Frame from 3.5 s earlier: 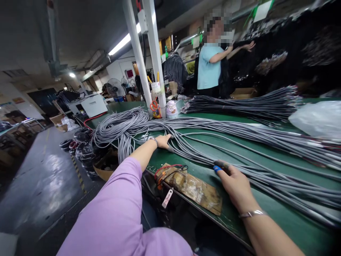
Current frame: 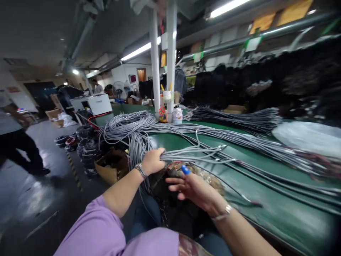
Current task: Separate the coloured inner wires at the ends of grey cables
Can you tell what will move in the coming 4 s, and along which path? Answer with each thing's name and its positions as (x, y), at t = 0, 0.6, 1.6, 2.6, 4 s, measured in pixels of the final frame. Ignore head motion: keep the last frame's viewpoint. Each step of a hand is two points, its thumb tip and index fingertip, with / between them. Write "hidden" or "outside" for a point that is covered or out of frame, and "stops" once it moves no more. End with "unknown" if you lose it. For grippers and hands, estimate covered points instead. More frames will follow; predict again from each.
bunch of grey cables: (165, 156) (147, 200) (158, 201) (159, 211) (162, 197)
left hand: (163, 162)/(164, 158) (134, 222)/(143, 208) (166, 198)/(172, 205) (171, 215)/(174, 220) (174, 203)/(173, 210)
right hand: (180, 166)/(173, 171) (143, 209)/(146, 214) (153, 225)/(154, 222) (173, 206)/(174, 208) (176, 199)/(177, 202)

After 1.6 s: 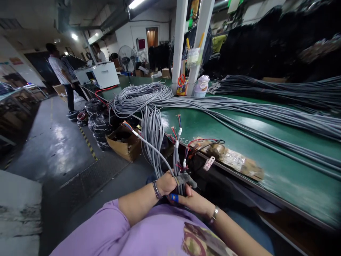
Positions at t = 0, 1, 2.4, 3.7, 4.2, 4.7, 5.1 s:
bunch of grey cables: (177, 178) (178, 187) (183, 174) (181, 175) (178, 175) (181, 175) (182, 176)
left hand: (190, 176)/(194, 183) (194, 193)/(194, 196) (198, 181)/(193, 186) (200, 181)/(190, 181) (195, 177)/(189, 181) (198, 181)/(191, 184) (198, 180)/(192, 187)
right hand: (172, 199)/(172, 195) (196, 184)/(195, 185) (201, 178)/(200, 180) (197, 174)/(197, 180) (195, 177)/(196, 183) (197, 177)/(193, 175) (197, 174)/(197, 181)

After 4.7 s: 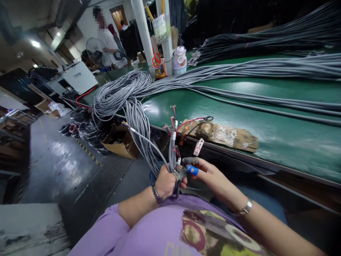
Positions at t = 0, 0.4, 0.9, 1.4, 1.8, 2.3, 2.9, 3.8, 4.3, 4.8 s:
bunch of grey cables: (172, 169) (173, 169) (176, 172) (172, 164) (178, 157) (183, 154) (182, 157) (182, 158) (176, 161) (177, 159)
left hand: (189, 170)/(185, 174) (190, 170)/(186, 177) (193, 174)/(188, 178) (189, 166)/(184, 172) (192, 158)/(189, 162) (197, 159)/(194, 162) (199, 161)/(195, 163) (201, 160)/(197, 166) (191, 160)/(188, 165) (194, 155)/(191, 164)
right hand: (187, 167)/(184, 165) (186, 165)/(188, 171) (189, 167)/(192, 171) (197, 162)/(192, 164) (201, 147)/(196, 154) (205, 141)/(199, 153) (206, 139)/(193, 149) (202, 140)/(192, 147) (203, 141)/(198, 146) (202, 141)/(193, 147)

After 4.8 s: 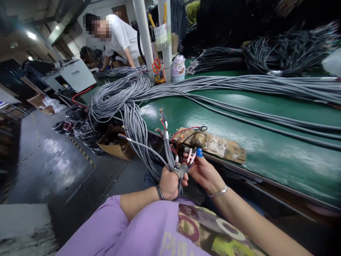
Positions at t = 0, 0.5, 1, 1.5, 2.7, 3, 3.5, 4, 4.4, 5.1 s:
bunch of grey cables: (172, 166) (171, 168) (176, 176) (168, 171) (168, 170) (169, 168) (174, 165) (172, 168) (172, 166) (172, 174)
left hand: (188, 164)/(185, 171) (187, 167)/(185, 173) (194, 181)/(188, 186) (182, 168)/(180, 175) (183, 169)/(180, 175) (185, 168)/(181, 172) (191, 167)/(188, 172) (190, 171)/(186, 176) (189, 165)/(186, 173) (191, 176)/(185, 183)
right hand: (196, 149)/(187, 154) (204, 154)/(187, 159) (187, 177)/(190, 180) (185, 173)/(189, 176) (188, 172)/(190, 176) (197, 155)/(190, 161) (199, 148)/(185, 160) (201, 148)/(188, 154) (197, 151)/(187, 155) (188, 172)/(189, 175)

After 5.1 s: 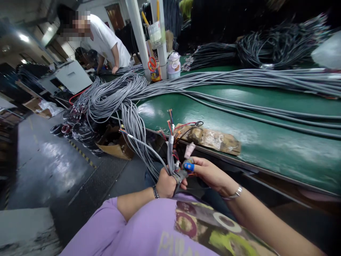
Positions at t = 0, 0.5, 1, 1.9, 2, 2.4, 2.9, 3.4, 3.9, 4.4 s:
bunch of grey cables: (171, 169) (169, 168) (167, 169) (170, 161) (171, 160) (173, 159) (171, 163) (172, 161) (168, 163) (171, 162)
left hand: (189, 170)/(184, 178) (187, 170)/(185, 176) (183, 170)/(180, 175) (185, 163)/(184, 168) (188, 162)/(185, 167) (191, 163)/(190, 168) (191, 166)/(187, 171) (190, 161)/(188, 167) (185, 161)/(183, 167) (188, 160)/(186, 167)
right hand: (186, 166)/(188, 169) (193, 168)/(188, 168) (179, 167)/(182, 171) (194, 149)/(189, 156) (193, 148)/(191, 156) (194, 144)/(185, 152) (194, 145)/(186, 150) (193, 145)/(184, 150) (193, 145)/(186, 148) (197, 145)/(180, 152)

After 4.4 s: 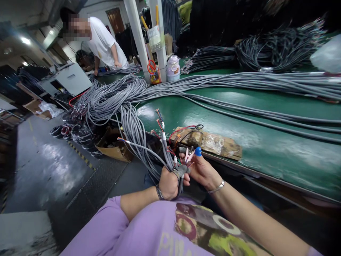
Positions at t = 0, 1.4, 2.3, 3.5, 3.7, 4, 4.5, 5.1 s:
bunch of grey cables: (170, 166) (168, 171) (168, 172) (165, 171) (164, 170) (166, 167) (171, 166) (169, 169)
left hand: (187, 164)/(186, 172) (186, 172)/(183, 178) (186, 175)/(182, 176) (181, 168)/(179, 174) (180, 167)/(178, 172) (183, 167)/(183, 173) (189, 167)/(187, 171) (188, 169)/(187, 174)
right hand: (196, 149)/(179, 156) (187, 173)/(188, 175) (179, 171)/(183, 174) (179, 167)/(184, 172) (184, 170)/(184, 171) (197, 153)/(188, 161) (194, 147)/(184, 155) (193, 149)/(186, 152)

